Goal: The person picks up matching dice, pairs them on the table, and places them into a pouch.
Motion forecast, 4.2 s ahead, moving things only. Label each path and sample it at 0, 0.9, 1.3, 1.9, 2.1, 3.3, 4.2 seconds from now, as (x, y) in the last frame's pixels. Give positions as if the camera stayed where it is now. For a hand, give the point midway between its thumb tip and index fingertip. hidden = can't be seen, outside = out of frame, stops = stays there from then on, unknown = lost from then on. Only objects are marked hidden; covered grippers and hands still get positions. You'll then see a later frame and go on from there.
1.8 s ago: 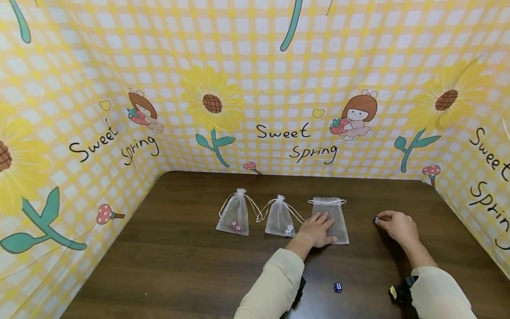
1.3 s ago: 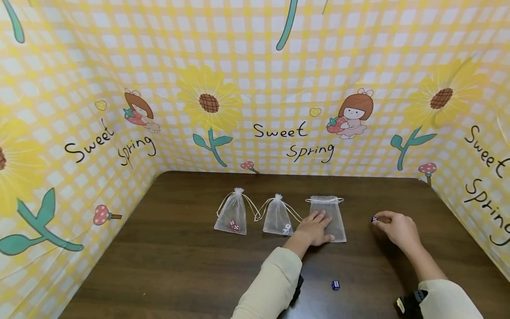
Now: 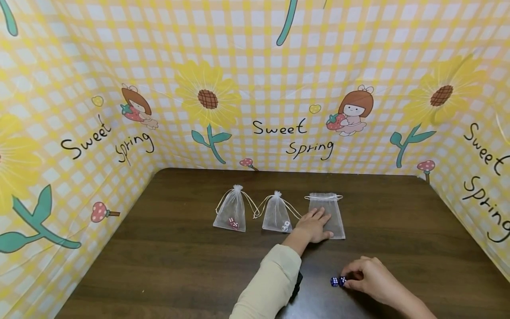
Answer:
sheer white drawstring pouch: (327, 216) (327, 216) (326, 217) (328, 211) (327, 206) (311, 238) (320, 233)
left hand: (322, 223) (322, 223) (322, 224) (318, 219) (319, 214) (302, 251) (286, 217)
right hand: (332, 278) (342, 262) (341, 261) (344, 250) (345, 241) (316, 226) (329, 228)

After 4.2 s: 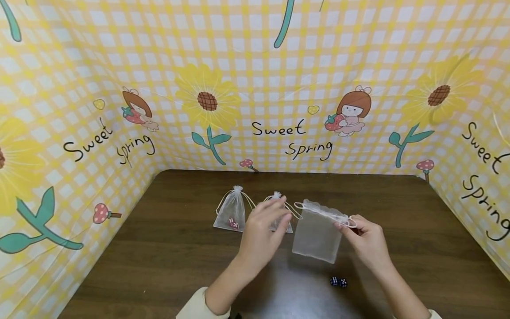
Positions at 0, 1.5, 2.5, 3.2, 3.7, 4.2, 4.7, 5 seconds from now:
blue die with white pips: (343, 283) (343, 283) (343, 282) (346, 275) (357, 222) (334, 214) (311, 231) (294, 260)
sheer white drawstring pouch: (319, 232) (308, 245) (297, 236) (298, 237) (300, 244) (303, 250) stops
left hand: (285, 216) (289, 222) (284, 216) (285, 217) (289, 222) (294, 228) stops
right hand: (328, 227) (318, 238) (331, 276) (336, 272) (348, 224) (325, 214) (302, 232) (306, 229)

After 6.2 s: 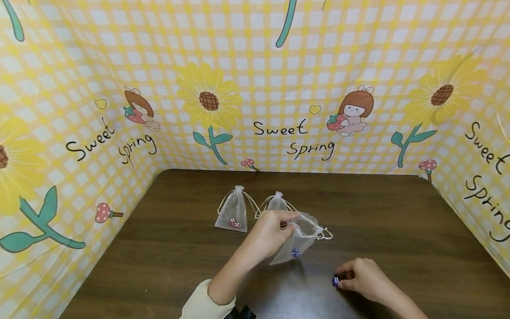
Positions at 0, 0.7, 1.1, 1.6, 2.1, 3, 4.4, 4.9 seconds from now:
blue die with white pips: (296, 253) (295, 254) (297, 257) (299, 259) (300, 261) (299, 260) (312, 262) (317, 249)
blue die with white pips: (335, 281) (341, 267) (352, 230) (357, 212) (346, 212) (310, 249) (317, 258) (322, 247)
sheer white drawstring pouch: (298, 240) (298, 241) (300, 243) (302, 246) (303, 247) (303, 247) (311, 245) (316, 234)
left hand: (290, 219) (291, 221) (292, 222) (295, 224) (297, 226) (298, 226) (295, 223) (291, 223)
right hand: (326, 279) (331, 265) (343, 231) (348, 214) (336, 214) (308, 228) (333, 224) (342, 217)

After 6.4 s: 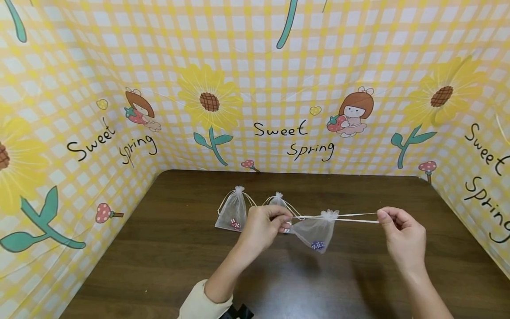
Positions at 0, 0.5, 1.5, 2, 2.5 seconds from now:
blue die with white pips: (315, 245) (319, 244) (324, 237) stops
blue die with white pips: (320, 245) (324, 244) (328, 235) stops
sheer white drawstring pouch: (316, 232) (322, 231) (323, 219) (317, 218) hidden
left hand: (281, 217) (285, 222) (297, 209) (297, 203) unknown
right hand: (369, 211) (372, 210) (355, 184) (339, 201) unknown

